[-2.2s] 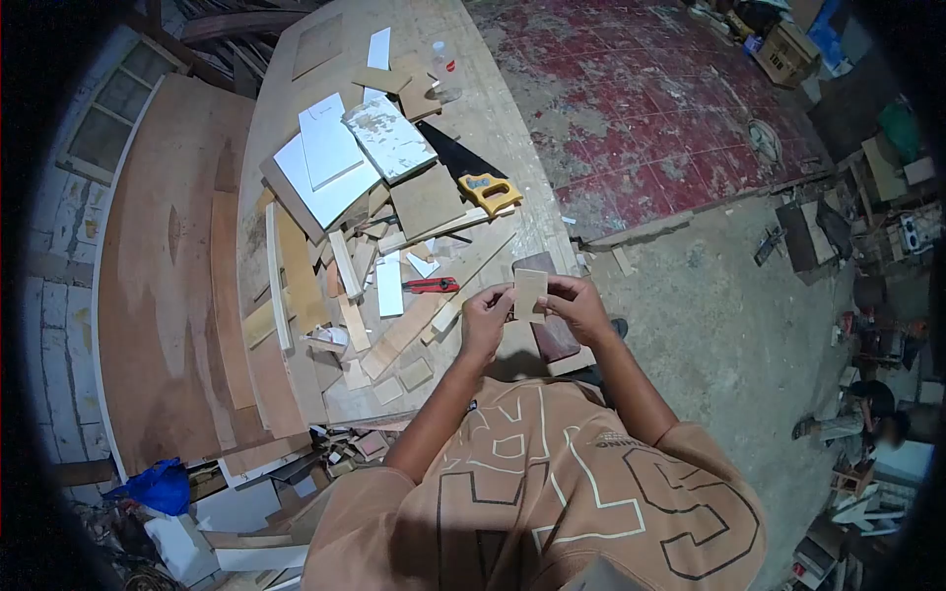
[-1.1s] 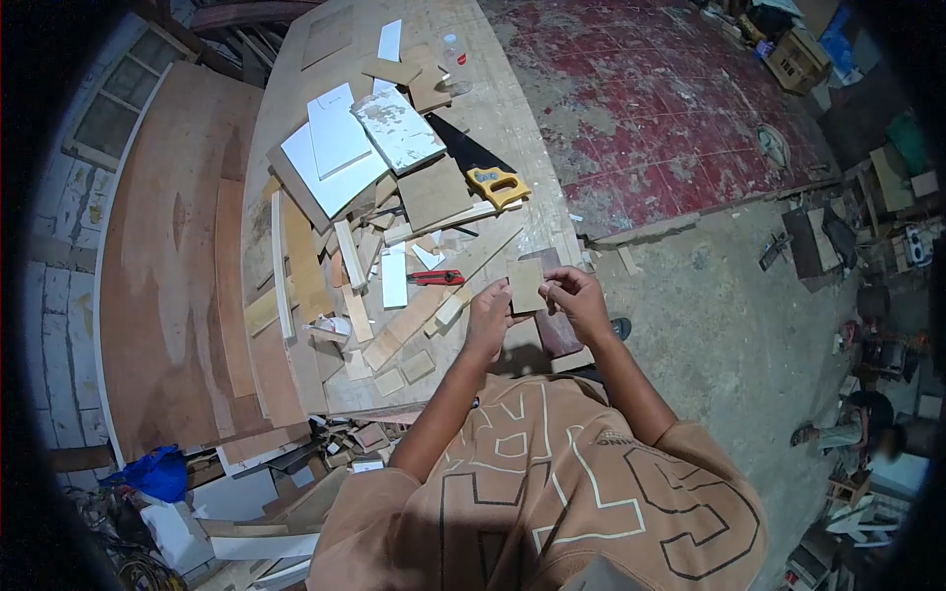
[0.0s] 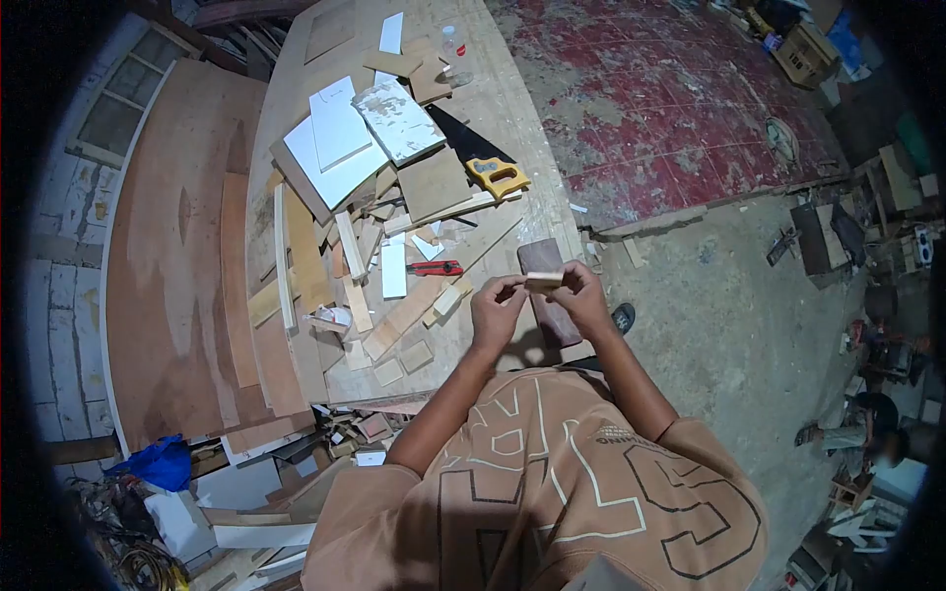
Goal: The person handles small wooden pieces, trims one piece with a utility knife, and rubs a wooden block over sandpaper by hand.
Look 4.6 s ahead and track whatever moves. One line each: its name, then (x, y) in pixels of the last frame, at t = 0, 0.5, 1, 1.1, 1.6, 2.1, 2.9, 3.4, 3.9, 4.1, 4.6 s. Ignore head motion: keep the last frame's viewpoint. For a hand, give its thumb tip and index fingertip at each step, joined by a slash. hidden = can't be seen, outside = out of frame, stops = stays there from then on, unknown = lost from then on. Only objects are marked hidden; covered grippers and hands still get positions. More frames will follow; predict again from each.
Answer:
small rectangular wooden block: (544, 279) (559, 279) (566, 284) (567, 288) (565, 290) hidden hidden hidden hidden hidden hidden
left hand: (526, 289)/(522, 283) (539, 288)/(542, 278) (564, 307)/(553, 287) (555, 318)/(531, 282) (553, 335)/(531, 276) (551, 335)/(529, 267) (551, 334)/(526, 265) unknown
right hand: (549, 286)/(553, 277) (568, 287)/(584, 257) (559, 291)/(571, 261) (558, 289)/(572, 260) (569, 310)/(559, 288) (555, 281)/(541, 262) (542, 271)/(536, 249) (543, 268)/(538, 246) (547, 263)/(540, 241) (564, 333)/(555, 311) (554, 292)/(545, 270)

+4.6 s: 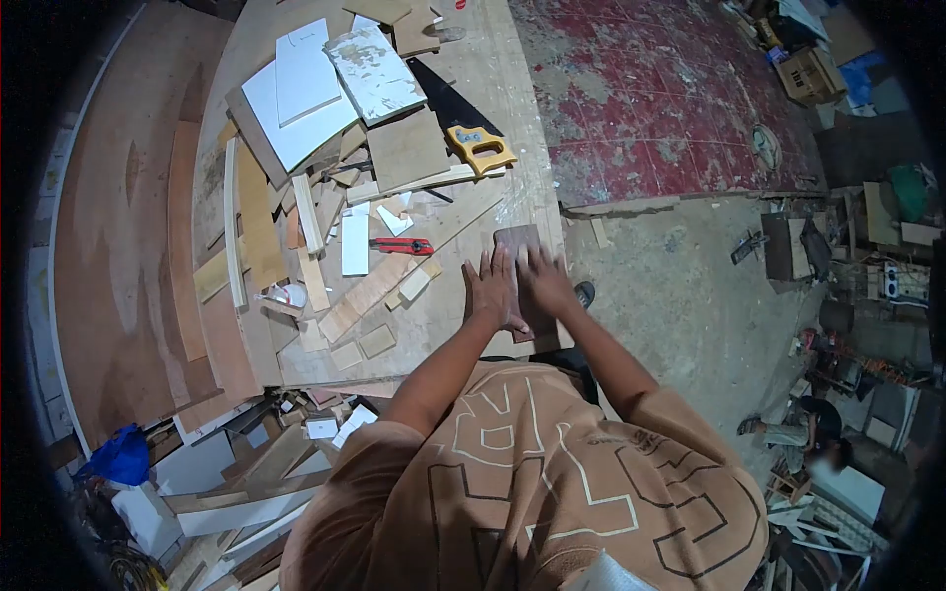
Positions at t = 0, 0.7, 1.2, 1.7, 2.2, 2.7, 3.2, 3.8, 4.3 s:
right hand: (529, 281)/(521, 257) (542, 329)/(532, 307) (532, 296)/(524, 271) (529, 263)/(523, 239) (533, 276)/(525, 253) (527, 318)/(527, 283) (510, 236)/(520, 210) (505, 224)/(513, 194) (508, 238)/(513, 210)

